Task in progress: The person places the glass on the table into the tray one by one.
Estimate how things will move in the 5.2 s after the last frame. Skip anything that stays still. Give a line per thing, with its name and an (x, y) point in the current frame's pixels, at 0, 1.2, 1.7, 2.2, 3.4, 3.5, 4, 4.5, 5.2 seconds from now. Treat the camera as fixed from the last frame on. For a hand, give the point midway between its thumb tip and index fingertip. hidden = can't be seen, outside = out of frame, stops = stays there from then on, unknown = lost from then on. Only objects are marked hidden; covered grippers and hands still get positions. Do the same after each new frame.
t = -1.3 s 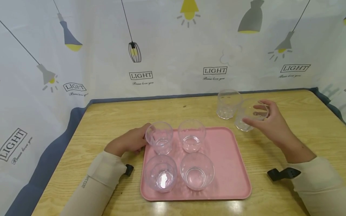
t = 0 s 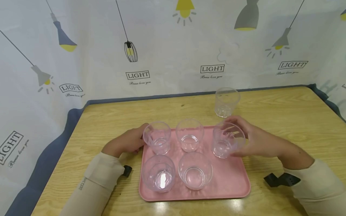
clear glass: (227, 140) (229, 164) (230, 167) stops
clear glass: (226, 103) (226, 103) (226, 103) (226, 103) (226, 103) (226, 103) (227, 103) (227, 102) (232, 108)
right hand: (224, 136) (225, 161) (226, 164) (224, 129) (230, 97) (230, 97) (226, 96) (225, 96) (231, 101)

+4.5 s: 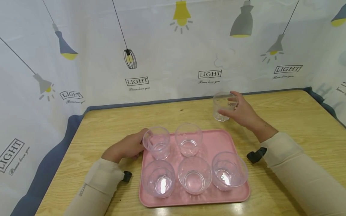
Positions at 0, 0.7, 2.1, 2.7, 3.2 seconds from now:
clear glass: (224, 106) (229, 111) (218, 137) stops
right hand: (223, 100) (228, 105) (215, 133) stops

